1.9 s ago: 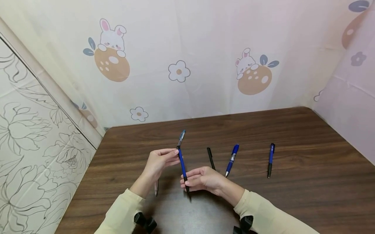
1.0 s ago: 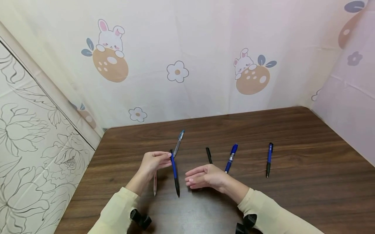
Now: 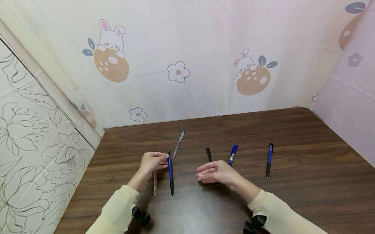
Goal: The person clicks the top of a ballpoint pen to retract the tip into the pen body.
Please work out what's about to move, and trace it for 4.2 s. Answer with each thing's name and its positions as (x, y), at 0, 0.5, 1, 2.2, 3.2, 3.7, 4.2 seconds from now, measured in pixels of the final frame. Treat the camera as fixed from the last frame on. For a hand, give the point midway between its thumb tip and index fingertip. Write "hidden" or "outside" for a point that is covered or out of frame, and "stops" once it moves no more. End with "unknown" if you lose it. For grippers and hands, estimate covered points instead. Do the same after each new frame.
blue pen with black grip: (171, 174) (171, 174) (170, 175) (168, 175) (166, 177) (169, 178) (168, 184)
black pen: (209, 157) (209, 157) (209, 157) (209, 157) (209, 170) stops
right hand: (204, 175) (206, 175) (209, 173) (218, 170) (218, 175) (219, 175) (223, 173)

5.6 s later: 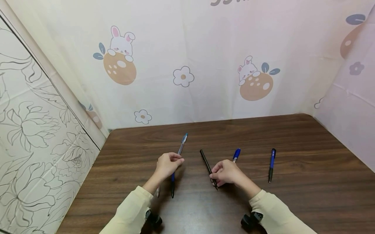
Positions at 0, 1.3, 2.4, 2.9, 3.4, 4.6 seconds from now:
black pen: (209, 170) (198, 178) (196, 176) (196, 175) (195, 174) (193, 175)
left hand: (188, 160) (193, 160) (196, 153) (197, 151) (196, 151) (193, 151)
right hand: (217, 178) (205, 185) (202, 185) (201, 183) (200, 182) (198, 184)

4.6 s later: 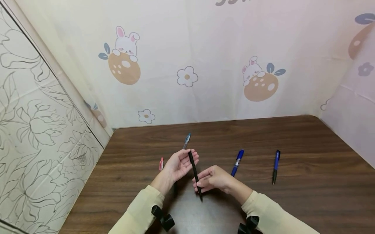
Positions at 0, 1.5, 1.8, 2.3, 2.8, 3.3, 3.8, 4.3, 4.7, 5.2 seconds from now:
left hand: (197, 152) (197, 150) (196, 150) (193, 150) (188, 147) (190, 143) (191, 147) (192, 151) stops
right hand: (201, 184) (201, 178) (201, 177) (203, 177) (203, 178) (205, 180) (206, 181) stops

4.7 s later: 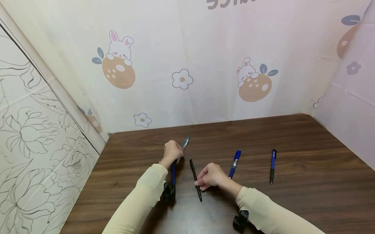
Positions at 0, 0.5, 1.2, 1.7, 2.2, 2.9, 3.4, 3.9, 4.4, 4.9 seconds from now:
black pen: (196, 180) (195, 177) (181, 193) stops
clear pen with teal top: (183, 148) (185, 150) (186, 153) (189, 154) (191, 156) (197, 161) (199, 163) (201, 167) (203, 169) (204, 171)
left hand: (188, 155) (190, 155) (191, 156) (194, 157) (196, 158) (203, 163) (205, 166) (207, 170) (210, 173) (211, 175)
right hand: (201, 184) (201, 183) (201, 183) (200, 180) (202, 174) (207, 164) (207, 159) (208, 155) (209, 154) (208, 150)

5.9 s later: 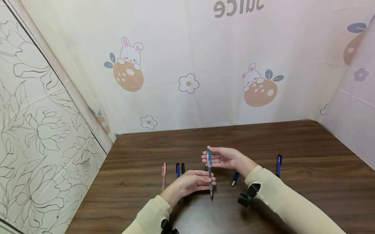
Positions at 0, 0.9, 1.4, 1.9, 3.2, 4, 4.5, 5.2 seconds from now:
clear pen with teal top: (210, 172) (209, 171) (208, 169) (207, 171) (208, 170) (203, 166) (198, 164) (197, 163)
left hand: (219, 179) (217, 177) (217, 175) (215, 176) (215, 177) (210, 173) (205, 169) (203, 169)
right hand: (211, 151) (210, 151) (210, 148) (208, 150) (209, 150) (214, 150) (221, 152) (228, 155)

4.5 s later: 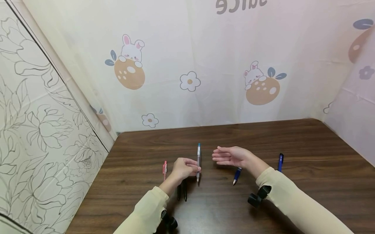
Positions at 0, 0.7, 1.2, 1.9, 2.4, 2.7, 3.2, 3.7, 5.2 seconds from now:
right hand: (222, 150) (230, 153) (232, 158) (239, 164) (246, 169) (247, 171) (246, 170) (240, 170) (244, 175)

